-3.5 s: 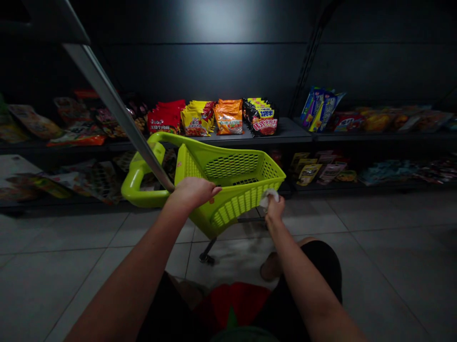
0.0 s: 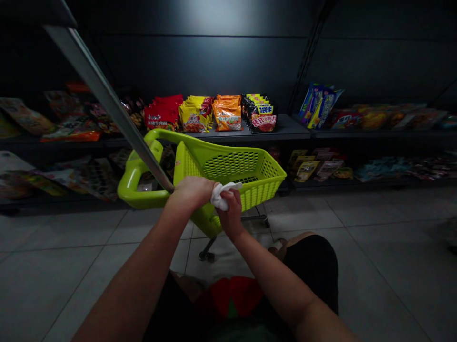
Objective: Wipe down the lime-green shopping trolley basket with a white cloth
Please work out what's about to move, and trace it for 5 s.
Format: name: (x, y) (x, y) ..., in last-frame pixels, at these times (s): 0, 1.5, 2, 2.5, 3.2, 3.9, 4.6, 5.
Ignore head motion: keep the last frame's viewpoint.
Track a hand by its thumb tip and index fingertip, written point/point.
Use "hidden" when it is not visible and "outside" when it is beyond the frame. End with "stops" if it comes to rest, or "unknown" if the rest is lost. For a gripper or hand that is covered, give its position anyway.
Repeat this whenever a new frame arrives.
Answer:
lime-green shopping trolley: hidden (219, 181) (216, 181) (214, 182) (211, 180) (210, 178) (205, 185) (208, 184)
white cloth: (222, 195) (235, 227) hidden hidden (230, 192) (214, 194) (273, 193) (200, 198)
right hand: (216, 202)/(218, 195) (227, 224)/(231, 217) unknown

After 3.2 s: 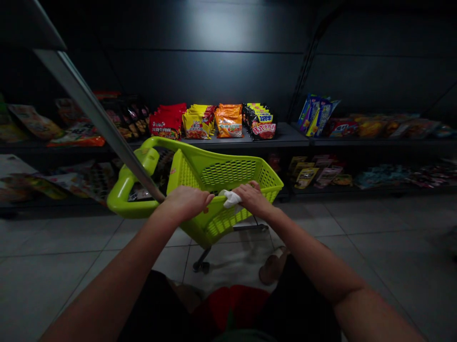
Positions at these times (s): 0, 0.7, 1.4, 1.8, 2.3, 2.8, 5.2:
lime-green shopping trolley: (213, 186) (211, 184) (207, 191) (209, 190) (204, 195) (197, 196) (179, 200)
white cloth: (231, 198) (215, 200) (273, 199) (201, 204) (266, 211) (217, 217) (238, 239)
left hand: (212, 198)/(203, 203) (206, 196)/(195, 201) (195, 198)/(185, 203) (194, 197)/(184, 203) (181, 200)/(175, 204) (183, 203)/(176, 207) (233, 209)/(220, 217)
right hand: (237, 199)/(232, 195) (217, 211)/(221, 196) (269, 203)/(269, 200) (206, 207)/(210, 204) (268, 215)/(266, 211) (222, 225)/(219, 217) (247, 229)/(250, 231)

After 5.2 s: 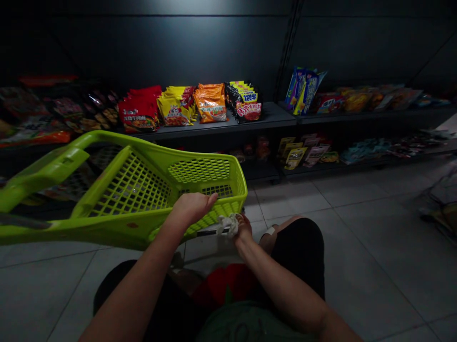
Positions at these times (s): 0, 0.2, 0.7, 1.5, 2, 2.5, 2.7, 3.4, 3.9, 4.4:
lime-green shopping trolley: (159, 195) (167, 194) (171, 186) (168, 191) (168, 190) (171, 189) (175, 187) (180, 191) stops
white cloth: (228, 226) (234, 227) (254, 220) (234, 216) (244, 201) (250, 197) (239, 232) (245, 214) (234, 242) (236, 233)
left hand: (218, 197)/(207, 207) (222, 197)/(210, 206) (215, 202)/(202, 212) (195, 221)/(182, 232) (189, 219)/(180, 230) (234, 214)/(233, 207) (234, 220)/(234, 210) stops
right hand: (236, 215)/(240, 217) (246, 212)/(250, 212) (254, 214)/(258, 210) (224, 241)/(212, 235) (240, 219)/(240, 209) (246, 208)/(248, 200) (236, 239)/(236, 233) (243, 216)/(243, 209) (237, 233)/(237, 225) (237, 225)/(238, 218)

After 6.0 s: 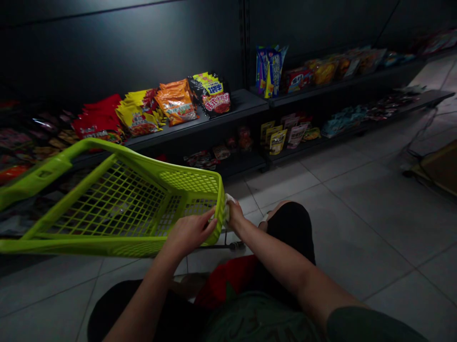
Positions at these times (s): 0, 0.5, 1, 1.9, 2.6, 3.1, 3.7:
lime-green shopping trolley: (139, 202) (137, 204) (136, 210) (155, 218) (174, 206) (179, 200) (192, 197)
white cloth: (228, 207) (219, 244) (215, 184) (216, 192) (225, 210) (196, 211) (181, 204)
left hand: (214, 220)/(215, 210) (215, 218)/(216, 207) (223, 234)/(221, 220) (219, 279)/(223, 255) (180, 241)/(190, 224) (144, 199)/(146, 182) (157, 175)/(151, 160)
right hand: (229, 197)/(227, 196) (223, 225)/(222, 222) (215, 185)/(216, 179) (224, 197)/(212, 189) (233, 218)/(220, 208) (201, 210)/(184, 208) (176, 199)/(174, 193)

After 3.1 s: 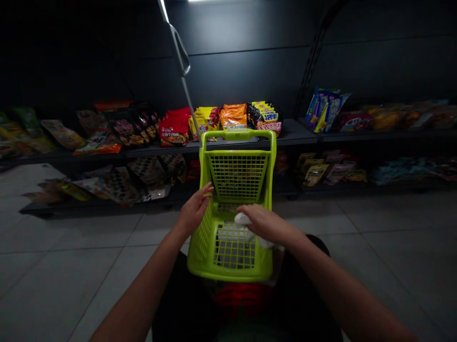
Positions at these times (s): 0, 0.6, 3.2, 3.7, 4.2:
white cloth: (245, 221) (218, 208) (215, 228) (220, 247) (222, 262)
left hand: (209, 198)/(211, 184) (212, 179)/(212, 165) (207, 176)/(208, 164) (212, 197)/(217, 185) (212, 195)/(219, 184)
right hand: (249, 222)/(235, 215) (215, 203)/(214, 196) (213, 226)/(211, 219) (211, 234)/(211, 226) (217, 256)/(215, 246)

